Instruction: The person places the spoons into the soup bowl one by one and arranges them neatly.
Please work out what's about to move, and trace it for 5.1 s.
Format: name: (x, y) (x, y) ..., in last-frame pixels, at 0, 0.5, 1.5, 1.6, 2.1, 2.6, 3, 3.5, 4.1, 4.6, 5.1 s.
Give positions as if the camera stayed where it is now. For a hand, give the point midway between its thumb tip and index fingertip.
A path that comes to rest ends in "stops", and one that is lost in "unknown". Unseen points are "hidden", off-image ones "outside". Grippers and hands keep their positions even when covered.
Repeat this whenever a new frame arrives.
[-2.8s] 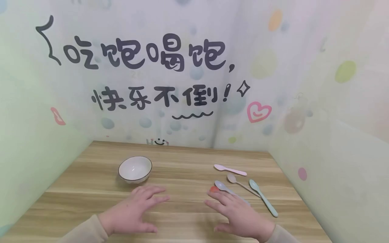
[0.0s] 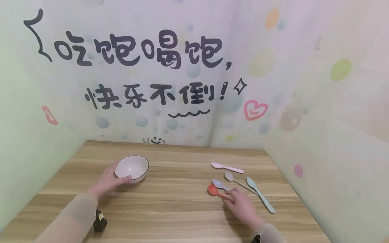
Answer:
white soup bowl with dark rim: (132, 169) (134, 170) (157, 176) (159, 176) (168, 178) (176, 180) (181, 182) (185, 184) stops
left hand: (127, 169) (129, 170) (152, 175) (154, 176) (162, 177) (171, 178) (176, 180) (178, 183) (176, 187) (176, 187) unknown
right hand: (223, 197) (226, 200) (225, 201) (225, 201) (226, 202) stops

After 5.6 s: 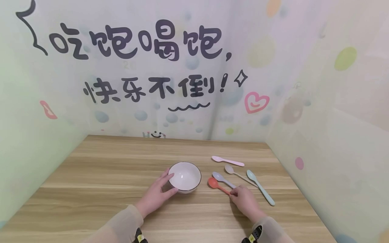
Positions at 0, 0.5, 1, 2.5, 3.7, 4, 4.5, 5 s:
orange spoon: (224, 190) (225, 189) (219, 174) (200, 178) (197, 176) (196, 176) (195, 172) (192, 168)
right hand: (229, 195) (229, 193) (223, 179) (204, 180) (203, 174) (203, 174) (201, 169) (197, 166)

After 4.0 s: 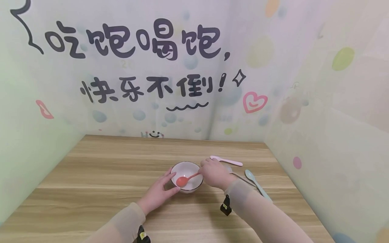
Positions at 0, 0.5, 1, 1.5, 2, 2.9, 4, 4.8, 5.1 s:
orange spoon: (194, 175) (194, 171) (190, 168) stops
right hand: (201, 174) (199, 169) (195, 166) (199, 165) (210, 166) (225, 175) (229, 186) stops

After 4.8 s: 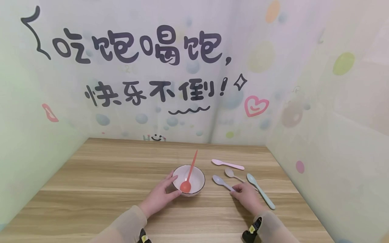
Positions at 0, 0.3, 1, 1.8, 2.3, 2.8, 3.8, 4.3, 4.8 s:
lavender-blue spoon: (230, 188) (230, 188) (230, 187) (230, 182) (227, 178) (223, 174) (212, 174) (208, 177) (205, 181)
right hand: (230, 191) (230, 192) (229, 190) (229, 184) (227, 180) (222, 178) (214, 177) (209, 180) (207, 182)

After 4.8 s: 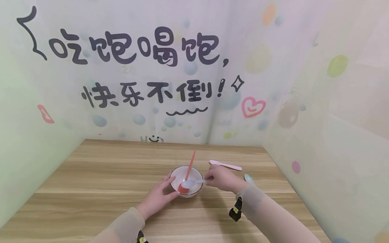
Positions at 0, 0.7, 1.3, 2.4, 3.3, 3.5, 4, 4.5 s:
lavender-blue spoon: (203, 182) (202, 182) (200, 182) (199, 179) (194, 177) (192, 176) stops
right hand: (204, 183) (202, 183) (201, 183) (201, 178) (198, 177) (198, 175) (197, 175) (202, 173)

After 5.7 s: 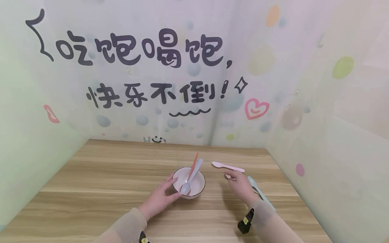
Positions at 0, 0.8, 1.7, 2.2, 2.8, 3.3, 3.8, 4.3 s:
beige thin-handled spoon: (229, 177) (229, 177) (241, 182) (241, 182) (239, 185) (234, 187) (228, 189) (229, 189)
right hand: (226, 175) (235, 176) (238, 180) (239, 183) (237, 185) (231, 188) (226, 190) (226, 190)

